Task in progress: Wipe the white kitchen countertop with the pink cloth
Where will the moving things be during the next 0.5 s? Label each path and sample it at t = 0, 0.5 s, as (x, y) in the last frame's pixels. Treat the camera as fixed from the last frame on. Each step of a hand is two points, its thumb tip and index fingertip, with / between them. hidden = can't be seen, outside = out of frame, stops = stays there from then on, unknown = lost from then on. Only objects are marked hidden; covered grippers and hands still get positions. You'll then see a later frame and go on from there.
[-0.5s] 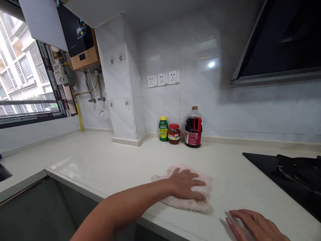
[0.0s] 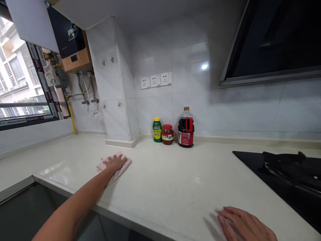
pink cloth: (114, 166) (175, 165)
left hand: (126, 158)/(123, 157) (193, 160)/(187, 156)

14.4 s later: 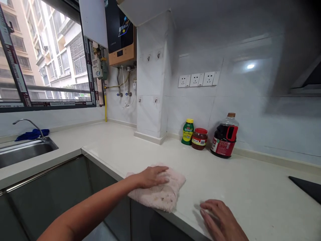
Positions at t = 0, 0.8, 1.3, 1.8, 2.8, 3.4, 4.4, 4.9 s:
pink cloth: (158, 189) (144, 183) (141, 183) (139, 183) (190, 168) (149, 186) (194, 165) (156, 181)
left hand: (167, 182)/(168, 169) (134, 160)/(136, 161) (138, 163)/(138, 163) (136, 162)/(138, 160) (140, 166)/(138, 163) (143, 173)/(142, 170) (148, 171)/(146, 167) (147, 169)/(147, 167)

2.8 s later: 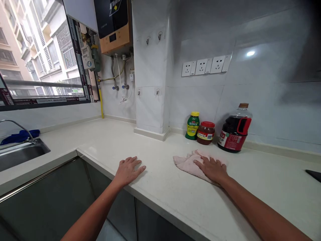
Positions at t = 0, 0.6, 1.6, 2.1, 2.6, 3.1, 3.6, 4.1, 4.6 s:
pink cloth: (199, 166) (156, 192) (202, 162) (163, 185) (178, 169) (225, 166) (180, 176) (195, 218) (201, 202)
left hand: (144, 168)/(142, 163) (148, 176)/(146, 172) (153, 174)/(150, 168) (152, 171)/(151, 169) (153, 173)/(152, 169) (153, 173)/(152, 168) (153, 172)/(152, 167) (167, 186)/(167, 174) (153, 168)/(155, 159)
right hand: (195, 161)/(201, 157) (157, 199)/(152, 185) (201, 160)/(204, 156) (161, 199)/(163, 178) (182, 171)/(181, 163) (221, 164)/(228, 160) (173, 180)/(178, 168) (205, 237)/(191, 213) unknown

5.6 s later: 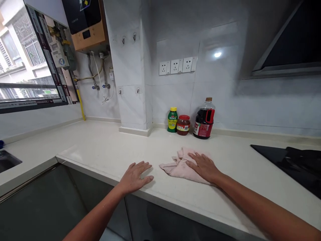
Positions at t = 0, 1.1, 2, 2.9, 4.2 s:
pink cloth: (187, 166) (184, 149) (161, 186) (251, 161) (253, 158)
left hand: (153, 178)/(152, 167) (152, 175)/(151, 166) (159, 173)/(158, 161) (160, 176)/(158, 168) (158, 172)/(156, 168)
right hand: (185, 162)/(187, 154) (183, 146)/(184, 143) (158, 192)/(149, 171) (240, 157)/(247, 156) (240, 158)/(243, 153)

